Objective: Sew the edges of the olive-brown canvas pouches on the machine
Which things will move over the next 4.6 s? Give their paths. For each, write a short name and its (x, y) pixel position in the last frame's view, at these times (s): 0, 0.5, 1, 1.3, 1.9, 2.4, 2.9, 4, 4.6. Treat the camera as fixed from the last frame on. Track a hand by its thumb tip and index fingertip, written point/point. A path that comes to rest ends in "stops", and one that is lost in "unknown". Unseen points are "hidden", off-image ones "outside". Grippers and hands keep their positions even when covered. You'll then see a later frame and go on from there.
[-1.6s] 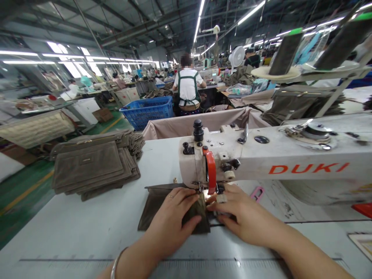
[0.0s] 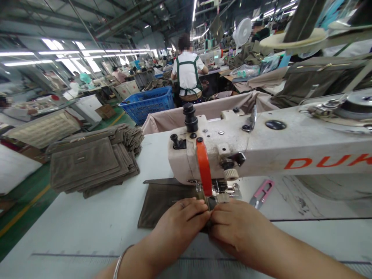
olive-brown canvas pouch: (173, 204) (175, 197) (175, 198) (175, 197) (175, 197) (175, 195) (177, 190) (174, 179) (172, 176)
left hand: (204, 221)/(213, 216) (202, 221)/(210, 216) (202, 218)/(210, 216) (201, 223)/(211, 221) (198, 217)/(207, 214) (203, 217)/(210, 215) (203, 211)/(208, 209) (201, 197)/(205, 198) (196, 188)/(201, 188)
right hand: (213, 235)/(215, 237) (218, 224)/(217, 231) (217, 224)/(213, 229) (217, 225)/(216, 230) (218, 223)/(211, 224) (219, 225)/(213, 226) (222, 217)/(211, 218) (220, 208)/(211, 203) (217, 209)/(209, 204)

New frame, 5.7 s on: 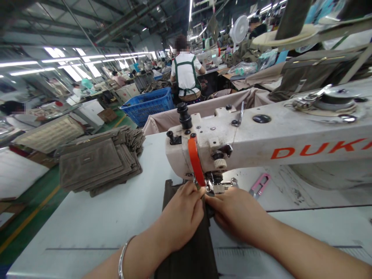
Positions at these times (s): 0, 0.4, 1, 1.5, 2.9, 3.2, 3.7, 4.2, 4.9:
olive-brown canvas pouch: (187, 232) (189, 227) (188, 222) (188, 221) (188, 213) (186, 203) (184, 186) (181, 172) (179, 169)
left hand: (199, 203)/(209, 202) (173, 209)/(167, 201) (160, 220)/(167, 231) (208, 261)/(217, 238) (207, 256)/(219, 253) (205, 238)/(215, 239) (202, 213)/(210, 213) (200, 192)/(205, 193) (196, 182)/(202, 182)
right hand: (217, 210)/(209, 206) (216, 210)/(205, 204) (207, 220)/(209, 219) (221, 278)/outside (230, 269)/(215, 258) (226, 253)/(212, 248) (220, 224)/(207, 219) (216, 202)/(207, 197) (217, 198)/(210, 198)

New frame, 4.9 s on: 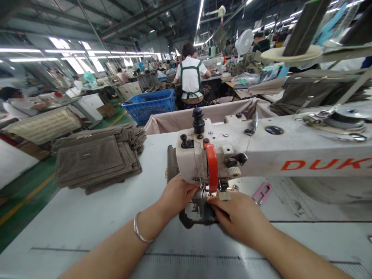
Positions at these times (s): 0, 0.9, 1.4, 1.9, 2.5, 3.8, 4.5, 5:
olive-brown canvas pouch: (180, 172) (178, 171) (178, 172) (177, 172) (192, 222) (180, 204) (177, 186) (176, 189)
left hand: (197, 187)/(203, 186) (196, 188)/(202, 187) (197, 188)/(200, 188) (196, 189)/(201, 188) (213, 250)/(209, 212) (202, 229)/(212, 216) (199, 205)/(204, 197) (203, 207)/(207, 205)
right hand: (218, 204)/(211, 204) (226, 181)/(229, 190) (226, 181)/(227, 190) (226, 185)/(224, 188) (223, 205)/(216, 209) (221, 213)/(209, 209) (227, 197)/(221, 196) (219, 205)/(214, 205)

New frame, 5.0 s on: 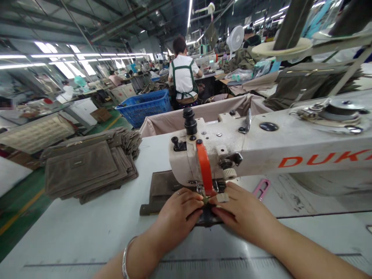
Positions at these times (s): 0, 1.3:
left hand: (202, 209)/(206, 206) (200, 195)/(203, 195)
right hand: (218, 206)/(213, 206) (215, 197)/(211, 198)

